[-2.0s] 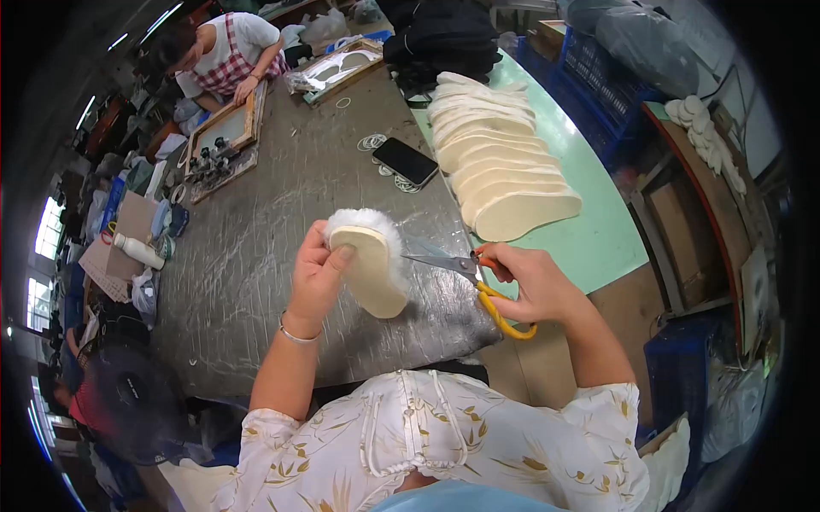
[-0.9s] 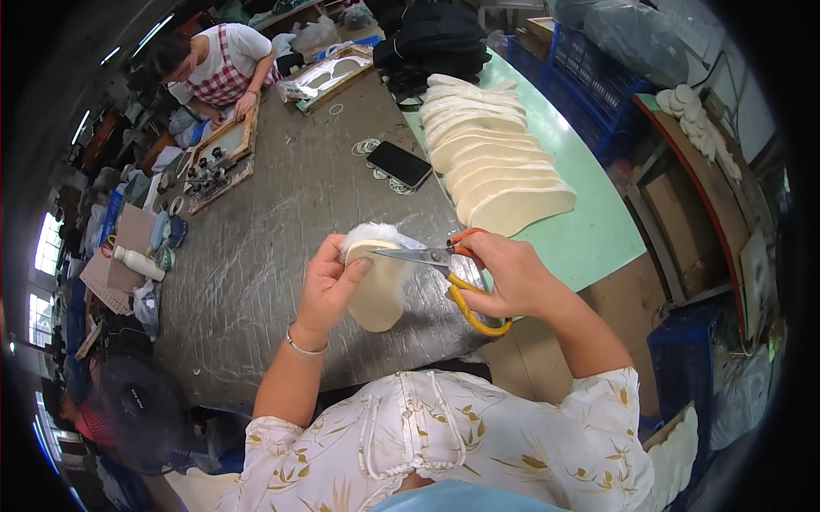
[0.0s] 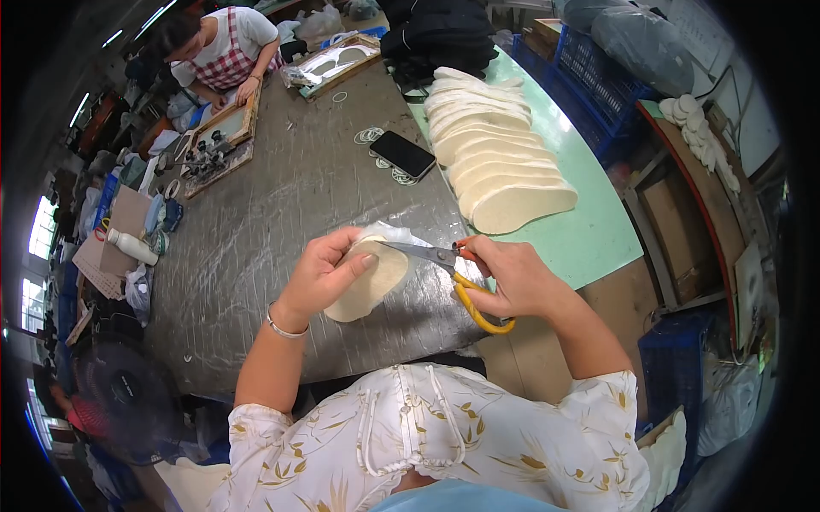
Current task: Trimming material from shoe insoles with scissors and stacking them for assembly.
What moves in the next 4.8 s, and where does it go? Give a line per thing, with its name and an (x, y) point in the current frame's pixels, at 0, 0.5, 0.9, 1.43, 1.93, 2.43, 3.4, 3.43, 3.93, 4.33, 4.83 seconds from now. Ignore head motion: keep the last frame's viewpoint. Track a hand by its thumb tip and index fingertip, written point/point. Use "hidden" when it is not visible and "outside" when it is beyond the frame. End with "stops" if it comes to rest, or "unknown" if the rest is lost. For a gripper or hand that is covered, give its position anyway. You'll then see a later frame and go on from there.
scissors with yellow and orange handles: (451, 260) (458, 266) (457, 267) (495, 257) (460, 263) (473, 254) (447, 257) (448, 255) (493, 255) (467, 285) (466, 276)
fleece insole with cream backing: (369, 274) (371, 276) (372, 278) (375, 271) (381, 279) (386, 274) (368, 237) (365, 236) (339, 261) stops
small tuft of white fleece: hidden hidden (407, 232) (473, 204) (454, 202) (435, 199) (420, 205) (421, 207) (477, 210) (441, 245) (417, 264)
left hand: (370, 262)/(380, 244) (376, 264)/(387, 245) (380, 263)/(392, 246) (381, 255)/(388, 237) (394, 265)/(403, 252) (397, 261)/(406, 249) (335, 217)/(330, 188) (328, 216)/(321, 186) (357, 321)/(353, 290) (371, 297)/(351, 261) (428, 266)/(422, 263)
right hand: (469, 289)/(471, 253) (477, 291)/(472, 260) (471, 293)/(474, 268) (486, 291)/(491, 264) (464, 312)/(477, 259) (462, 294)/(479, 268) (434, 292)/(452, 253) (437, 290)/(455, 251) (477, 285)/(494, 264) (457, 307)/(475, 281) (474, 299)/(488, 266)

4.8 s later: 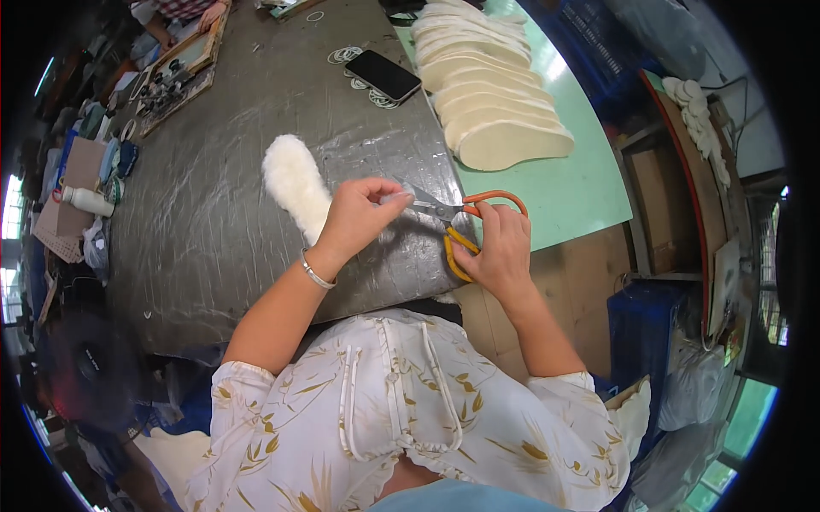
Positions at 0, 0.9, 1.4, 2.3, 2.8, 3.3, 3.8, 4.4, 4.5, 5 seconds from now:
scissors with yellow and orange handles: (451, 214) (496, 203) (423, 67) (384, 41) stops
fleece insole with cream backing: (300, 192) (300, 192) (300, 192) (300, 192) (300, 192) (300, 192) (300, 192) (300, 192) (300, 192) (323, 179)
small tuft of white fleece: (397, 197) (401, 178) (408, 217) (433, 199) (563, 239) (580, 303) (569, 290) hidden hidden hidden
left hand: (409, 200)/(402, 196) (398, 177)/(400, 179) (404, 219)/(415, 214) (431, 198)/(444, 182) (430, 205)/(427, 184) (262, 180)/(250, 165) (258, 176)/(247, 165) (271, 173)/(269, 174) (270, 170)/(269, 173) (281, 208)/(257, 162)
right hand: (459, 241)/(479, 206) (495, 236)/(513, 209) (441, 83)/(450, 65) (436, 207)/(426, 197) (556, 246)/(554, 237) (566, 311)/(572, 308) (574, 296)/(569, 299) (561, 253)/(569, 242) (488, 241)/(495, 221) (381, 208)/(376, 202)

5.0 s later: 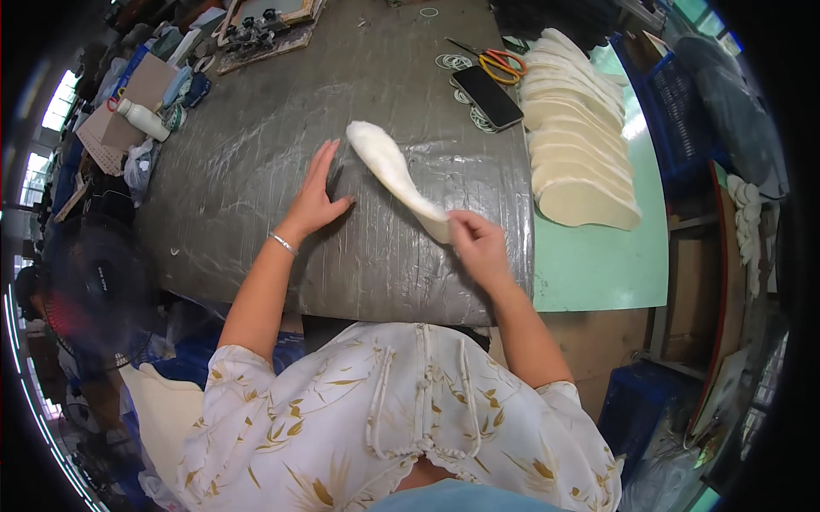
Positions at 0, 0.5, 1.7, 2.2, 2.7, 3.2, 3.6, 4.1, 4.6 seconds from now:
fleece insole with cream backing: (400, 180) (440, 178) (574, 221) (584, 220) (582, 227) (579, 226) (577, 235) (587, 201) (586, 185)
row of stacked cream insoles: (575, 131) (575, 131) (575, 131) (575, 132) (575, 131) (573, 125) (574, 128) (578, 123) (579, 114)
left hand: (348, 195)/(338, 142) (393, 163)/(380, 122) (534, 216)/(530, 204) (553, 210)/(557, 194) (557, 212)/(567, 177) (560, 214)/(567, 181) (558, 223)/(570, 192) (561, 181)/(570, 152) (558, 168)/(556, 106)
right hand: (450, 228)/(447, 220) (501, 212)/(492, 208) (588, 234)/(606, 200) (592, 194)/(603, 165) (593, 188)/(595, 169) (585, 187)/(586, 172) (575, 143)/(584, 115) (597, 144)/(594, 125) (630, 183)/(644, 181)

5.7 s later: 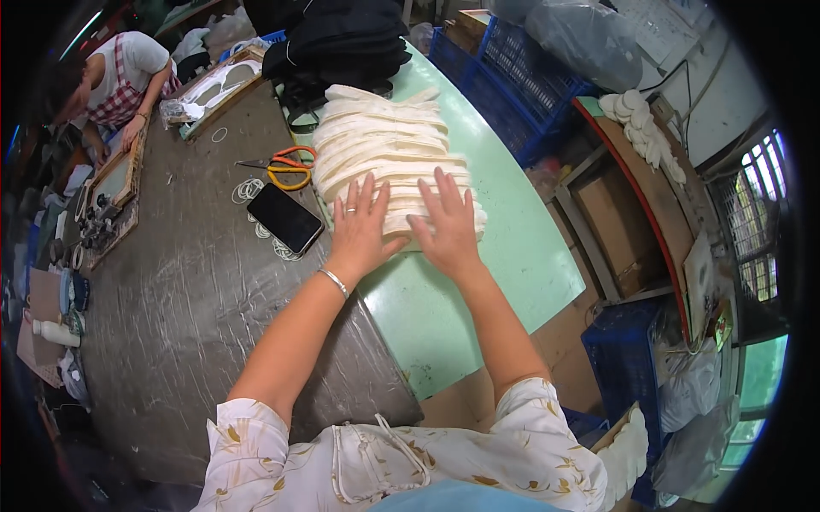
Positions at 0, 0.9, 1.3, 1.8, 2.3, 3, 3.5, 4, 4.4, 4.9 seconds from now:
brown cardboard sheet: hidden (584, 487) (584, 487) (584, 487) (577, 495) (571, 502) (566, 508) (554, 497) (559, 491) (542, 462)
batch of white fleece insoles: (623, 457) (623, 457) (623, 457) (623, 457) outside outside outside outside outside outside
left hand: (400, 241)/(380, 182) (373, 256)/(375, 214) (384, 425)/(404, 385) (371, 401)/(390, 373) (351, 374)/(360, 347) (343, 360)/(345, 334) (436, 406)/(448, 383) (476, 443)/(498, 426) (438, 426)/(450, 405) (380, 431)/(391, 413)
right hand: (414, 217)/(425, 182) (482, 374)/(499, 364) (430, 411)/(440, 401) (458, 461)/(463, 457) (491, 498)/(490, 496) outside/(527, 510) outside outside outside/(514, 508) (514, 496)/(504, 491)

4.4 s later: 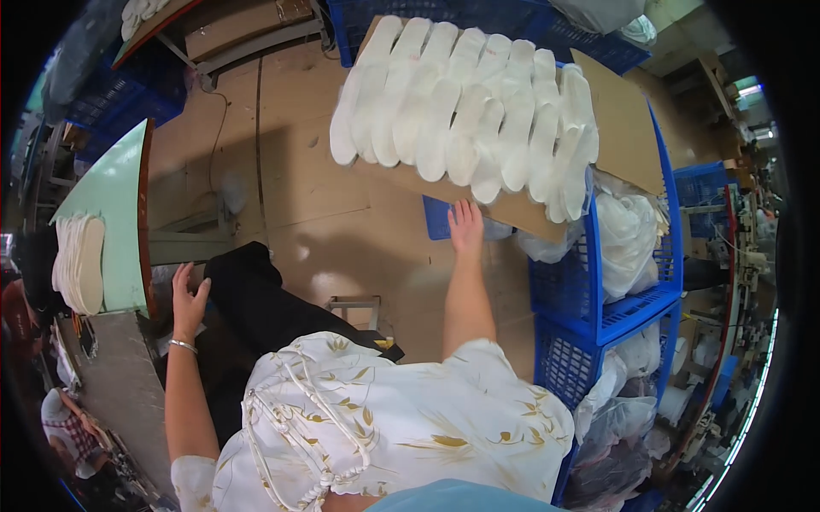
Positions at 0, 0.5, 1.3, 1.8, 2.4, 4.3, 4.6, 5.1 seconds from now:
brown cardboard sheet: (464, 134) (415, 147) (396, 186) (383, 179) (253, 147) outside outside hidden
batch of white fleece insoles: (464, 113) (405, 134) (383, 168) (372, 163) (233, 134) outside hidden hidden
left hand: (203, 285)/(188, 266) (213, 336)/(198, 319) (287, 249)/(299, 260) (263, 240)/(288, 227) (147, 323)/(158, 292) (316, 497)/outside outside outside
right hand: (474, 208)/(466, 202) (449, 195)/(446, 204) (518, 187)/(503, 178) (512, 189)/(501, 191) (441, 151)/(418, 121) (235, 299)/(222, 322) (260, 307)/(260, 330) (298, 211)/(315, 309)

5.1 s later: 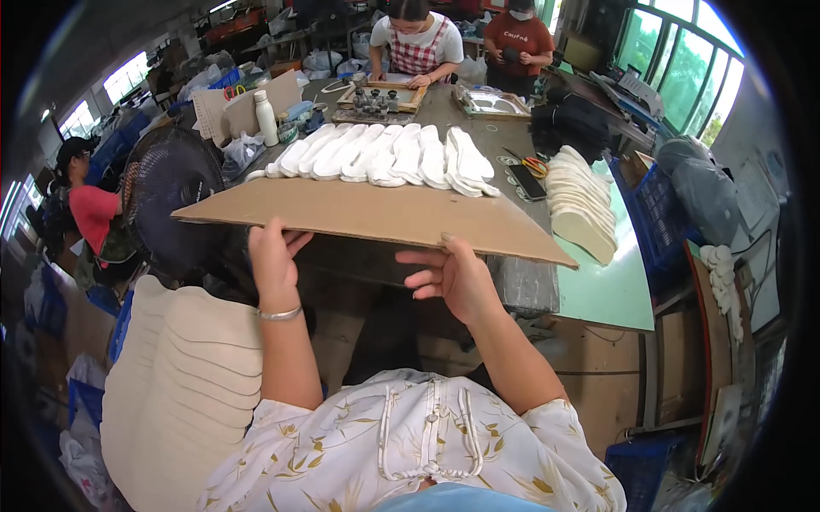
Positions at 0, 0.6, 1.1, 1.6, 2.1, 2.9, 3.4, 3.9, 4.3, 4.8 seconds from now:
brown cardboard sheet: (374, 207) (415, 388) (498, 175) (510, 247) outside hidden hidden hidden outside outside
batch of white fleece insoles: (382, 156) (355, 132) stops
left hand: (281, 216)/(284, 211) (192, 413)/(177, 371) (369, 189)/(372, 167) (425, 202)/(443, 193) (397, 211)/(405, 206) (337, 158)/(339, 150) (346, 180)/(350, 175) (342, 175)/(347, 165) (343, 174)/(351, 162) (341, 179)/(350, 169)
right hand: (449, 236)/(416, 242) (598, 415)/(547, 374) (523, 284)/(515, 260) (478, 362)/(492, 365) outside/(437, 507) (401, 298)/(398, 305) (504, 130)/(501, 136) (442, 211)/(439, 216) (434, 245)/(432, 256) (429, 227)/(427, 232)

